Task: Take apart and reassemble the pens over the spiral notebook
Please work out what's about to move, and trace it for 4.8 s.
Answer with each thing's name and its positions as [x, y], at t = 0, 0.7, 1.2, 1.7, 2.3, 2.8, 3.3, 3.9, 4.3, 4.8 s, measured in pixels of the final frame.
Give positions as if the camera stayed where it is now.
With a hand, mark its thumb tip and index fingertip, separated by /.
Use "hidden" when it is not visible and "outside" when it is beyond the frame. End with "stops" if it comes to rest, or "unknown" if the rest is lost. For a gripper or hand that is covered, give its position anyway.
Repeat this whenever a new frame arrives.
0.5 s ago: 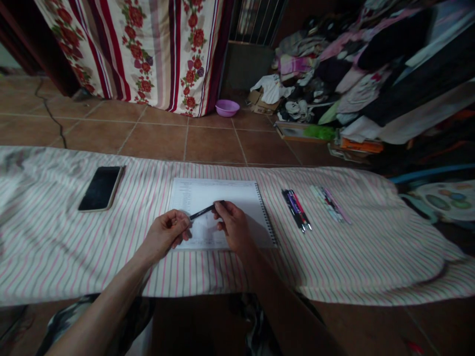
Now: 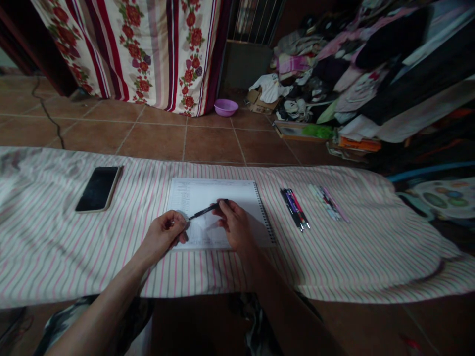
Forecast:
black pen barrel: [209, 209] [209, 209] [211, 208] [208, 207] [199, 205] [201, 204] [205, 203] [189, 215] [179, 222] [181, 221]
pink pen top with ink refill: [183, 222] [183, 223] [183, 222] [178, 225] [159, 229] [158, 227] [160, 227] [159, 221] [167, 224] [156, 218]
left hand: [189, 218]/[182, 226] [193, 223]/[190, 222] [187, 222]/[184, 228] [182, 225]/[178, 232] [164, 228]/[161, 237] [160, 228]/[157, 237] [160, 228]/[158, 235] [160, 225]/[162, 226] [170, 228]/[171, 225] [154, 225]/[157, 220]
right hand: [219, 201]/[218, 203] [217, 201]/[217, 203] [221, 200]/[220, 202] [217, 199]/[217, 201] [209, 197]/[209, 200] [211, 197]/[211, 197] [215, 197]/[214, 197] [198, 205]/[200, 203] [189, 211]/[189, 208] [188, 208]/[193, 204]

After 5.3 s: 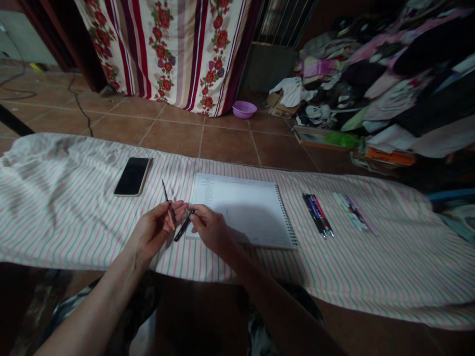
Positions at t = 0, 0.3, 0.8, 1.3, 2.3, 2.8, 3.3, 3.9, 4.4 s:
black pen barrel: [183, 227] hidden hidden hidden [170, 215] stops
pink pen top with ink refill: [170, 206] [171, 204] [181, 207] [185, 207] [193, 209] stops
left hand: [170, 207]/[177, 201] [172, 206]/[179, 200] [181, 207]/[191, 200] [186, 206]/[193, 199] [193, 206]/[198, 203] [195, 208]/[201, 206] [195, 209]/[201, 208] [195, 209]/[201, 207] [199, 212]/[203, 210]
right hand: [192, 217]/[185, 211] [192, 219]/[181, 215] [182, 231]/[185, 218] [190, 220]/[193, 218] [199, 213]/[195, 222] [196, 216]/[195, 227] [194, 218]/[192, 233] [198, 216]/[198, 229] [202, 217]/[201, 227]

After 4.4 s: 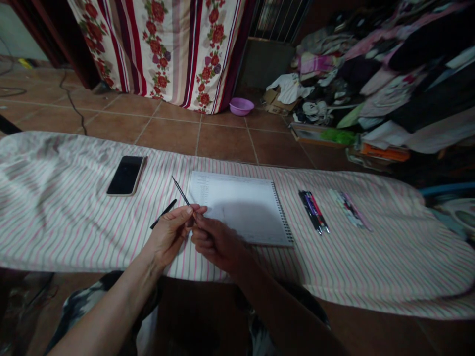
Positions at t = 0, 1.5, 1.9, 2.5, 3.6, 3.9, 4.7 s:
pink pen top with ink refill: [189, 206] [185, 209] [188, 212] [188, 212] [187, 212] [187, 210] [211, 207]
left hand: [194, 211]/[198, 208] [192, 211]/[195, 210] [193, 209]/[196, 209] [193, 210]/[196, 210] [190, 208]/[193, 209] [191, 208]/[192, 212] [204, 214]/[207, 208]
right hand: [197, 216]/[195, 226] [190, 223]/[187, 221] [199, 212]/[187, 227] [198, 211]/[186, 227] [192, 218]/[186, 223] [193, 220]/[188, 225] [206, 208]/[202, 213]

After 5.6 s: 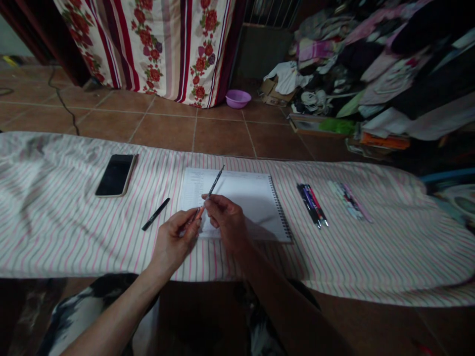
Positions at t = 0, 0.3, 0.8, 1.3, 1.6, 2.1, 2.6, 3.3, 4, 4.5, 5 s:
black pen barrel: [156, 214] [156, 214] [156, 214] [156, 214] [156, 214] [154, 210] [222, 190] [232, 192] [232, 193] [229, 193] [222, 195]
pink pen top with ink refill: [203, 206] [209, 205] [209, 207] [201, 206] [130, 194] [104, 193] [146, 194] [173, 195] [175, 196] [178, 196] [183, 199]
left hand: [201, 222]/[202, 211] [203, 222]/[203, 212] [206, 221]/[205, 219] [197, 220]/[197, 220] [131, 207]/[132, 200] [91, 201]/[97, 195] [126, 196]/[132, 197] [159, 193]/[164, 194] [161, 194]/[166, 195] [165, 194]/[170, 195] [174, 196]/[179, 197]
right hand: [206, 201]/[203, 198] [210, 199]/[209, 203] [210, 200]/[208, 206] [203, 201]/[199, 203] [186, 210]/[180, 206] [158, 210]/[158, 210] [227, 187]/[230, 190] [240, 186]/[236, 191] [239, 187]/[235, 191] [237, 188]/[233, 191] [230, 191]/[226, 193]

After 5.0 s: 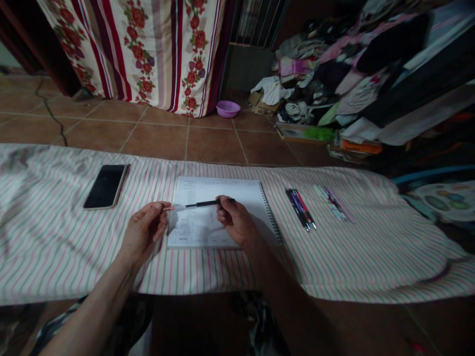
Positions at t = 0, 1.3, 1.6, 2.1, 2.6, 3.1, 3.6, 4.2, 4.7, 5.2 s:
pink pen top with ink refill: [175, 208] [183, 212] [184, 213] [189, 213] stops
left hand: [165, 205]/[171, 206] [185, 213]/[185, 211] [188, 212]/[187, 212] [192, 216]/[194, 212] [197, 220]/[197, 216] [201, 219]/[199, 212] [200, 215]/[198, 214] stops
right hand: [221, 198]/[218, 200] [211, 202]/[213, 204] [209, 202]/[212, 203] [213, 201]/[215, 199] [210, 201]/[215, 201] [207, 203]/[211, 208] [208, 205]/[206, 199] [209, 205]/[207, 197] [209, 205]/[207, 208] [207, 205]/[210, 206]

